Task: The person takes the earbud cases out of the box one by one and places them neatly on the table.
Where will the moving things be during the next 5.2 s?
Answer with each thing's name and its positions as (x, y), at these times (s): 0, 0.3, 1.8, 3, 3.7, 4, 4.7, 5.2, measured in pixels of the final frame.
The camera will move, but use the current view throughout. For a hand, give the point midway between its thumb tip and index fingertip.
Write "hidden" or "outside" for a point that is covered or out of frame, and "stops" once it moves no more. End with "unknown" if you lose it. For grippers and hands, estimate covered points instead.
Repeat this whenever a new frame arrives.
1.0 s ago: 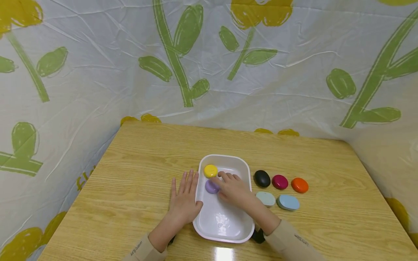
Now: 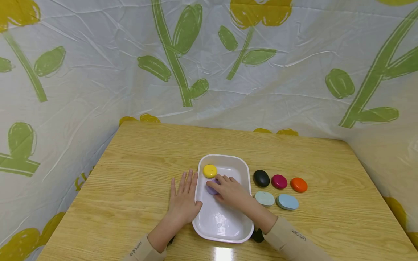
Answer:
purple earbud case: (212, 187) (214, 185) (311, 198) (311, 203) stops
right hand: (217, 190) (219, 187) (313, 196) (313, 199) (269, 160) (241, 156) (214, 167) (212, 174)

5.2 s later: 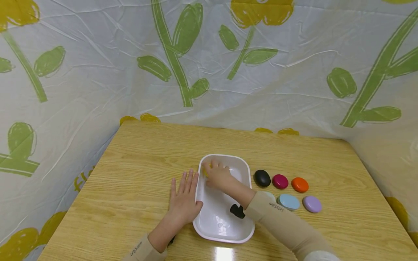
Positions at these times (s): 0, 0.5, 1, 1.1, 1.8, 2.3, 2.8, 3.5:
yellow earbud case: (208, 171) (208, 173) (209, 174) (210, 174) (245, 172) (267, 189) (267, 214) (265, 219)
right hand: (213, 174) (213, 175) (213, 176) (214, 175) (248, 171) (268, 189) (269, 213) (267, 219)

